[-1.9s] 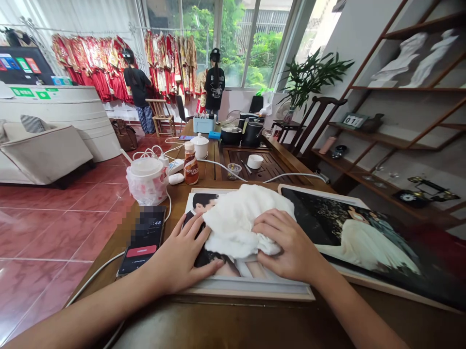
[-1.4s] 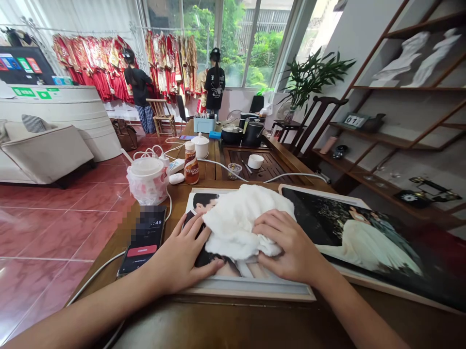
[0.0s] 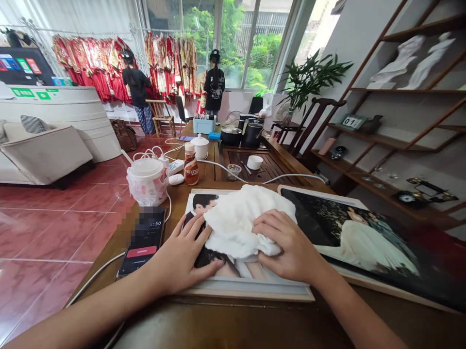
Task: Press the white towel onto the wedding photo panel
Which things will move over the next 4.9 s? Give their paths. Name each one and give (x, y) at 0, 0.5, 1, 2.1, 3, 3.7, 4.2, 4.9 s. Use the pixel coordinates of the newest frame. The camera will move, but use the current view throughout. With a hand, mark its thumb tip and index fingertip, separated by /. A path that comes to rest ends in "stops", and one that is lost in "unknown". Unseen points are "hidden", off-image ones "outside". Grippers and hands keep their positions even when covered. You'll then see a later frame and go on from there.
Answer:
right hand: (261, 254)/(253, 242) (258, 258)/(251, 245) (257, 262)/(250, 249) (259, 258)/(253, 246) (260, 258)/(252, 246) (259, 256)/(252, 244) (258, 263)/(250, 251) (260, 253)/(252, 241)

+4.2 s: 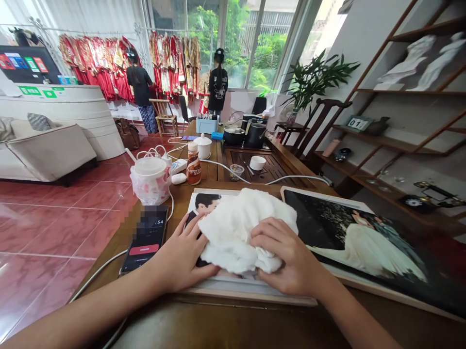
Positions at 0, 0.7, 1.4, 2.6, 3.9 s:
right hand: (261, 263)/(253, 251) (263, 253)/(255, 242) (261, 261)/(255, 248) (260, 255)/(253, 242) (255, 263)/(258, 249)

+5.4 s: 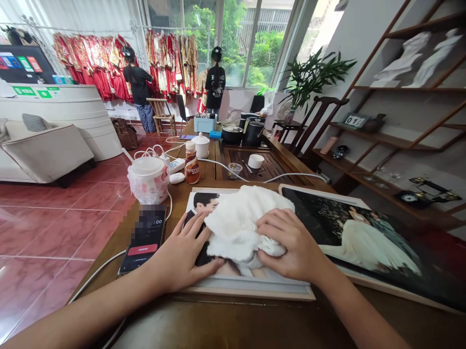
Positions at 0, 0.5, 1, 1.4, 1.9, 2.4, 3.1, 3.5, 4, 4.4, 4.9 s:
white towel: (248, 225) (252, 224) (251, 224) (252, 223) (255, 220) (247, 226) (255, 219) stops
right hand: (261, 252)/(260, 245) (251, 258)/(236, 223) (253, 257)/(235, 230) (253, 253)/(236, 232) (254, 247)/(243, 231) (257, 250)/(242, 242) (259, 245)/(247, 236) (260, 243)/(247, 234) (258, 243)/(248, 233) (258, 242)/(247, 230) (255, 244)/(246, 232)

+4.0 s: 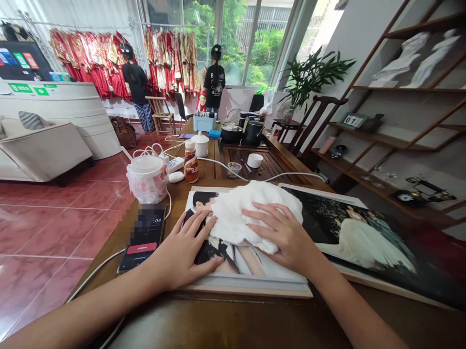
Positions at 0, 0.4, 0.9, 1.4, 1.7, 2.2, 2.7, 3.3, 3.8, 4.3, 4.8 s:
white towel: (256, 215) (256, 214) (255, 216) (254, 216) (250, 217) (254, 215) (254, 217) (254, 218) (251, 221) (248, 224) (248, 223)
right hand: (256, 241)/(246, 231) (256, 240)/(246, 227) (253, 242)/(244, 230) (253, 243)/(244, 232) (253, 246)/(243, 234) (253, 243)/(248, 233) (251, 247)/(249, 239) (249, 247)/(247, 238) (247, 252)/(244, 241) (249, 256)/(240, 244) (249, 253)/(240, 244)

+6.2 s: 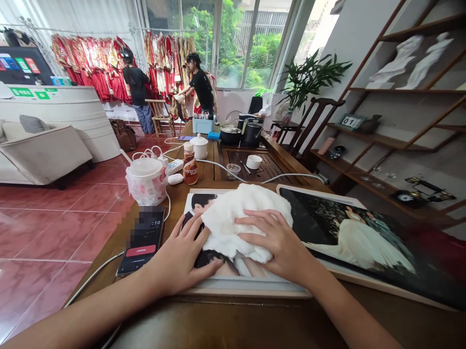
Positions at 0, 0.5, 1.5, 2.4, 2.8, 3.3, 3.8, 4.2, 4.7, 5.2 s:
right hand: (246, 254)/(238, 244) (247, 252)/(240, 242) (245, 254)/(240, 244) (248, 249)/(243, 239) (252, 265)/(243, 250) (250, 262)/(241, 249) (250, 260)/(242, 246) (252, 263)/(243, 248) stops

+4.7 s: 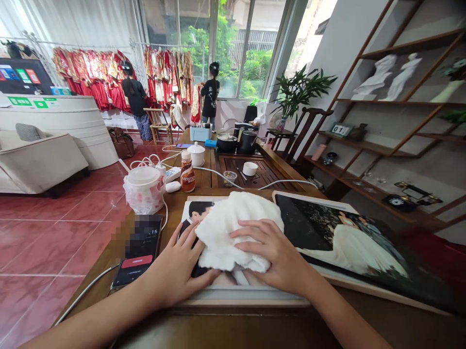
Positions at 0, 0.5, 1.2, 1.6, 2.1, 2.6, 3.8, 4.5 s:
white towel: (239, 232) (237, 235) (241, 232) (238, 236) (242, 232) (247, 227) (235, 241) (244, 231)

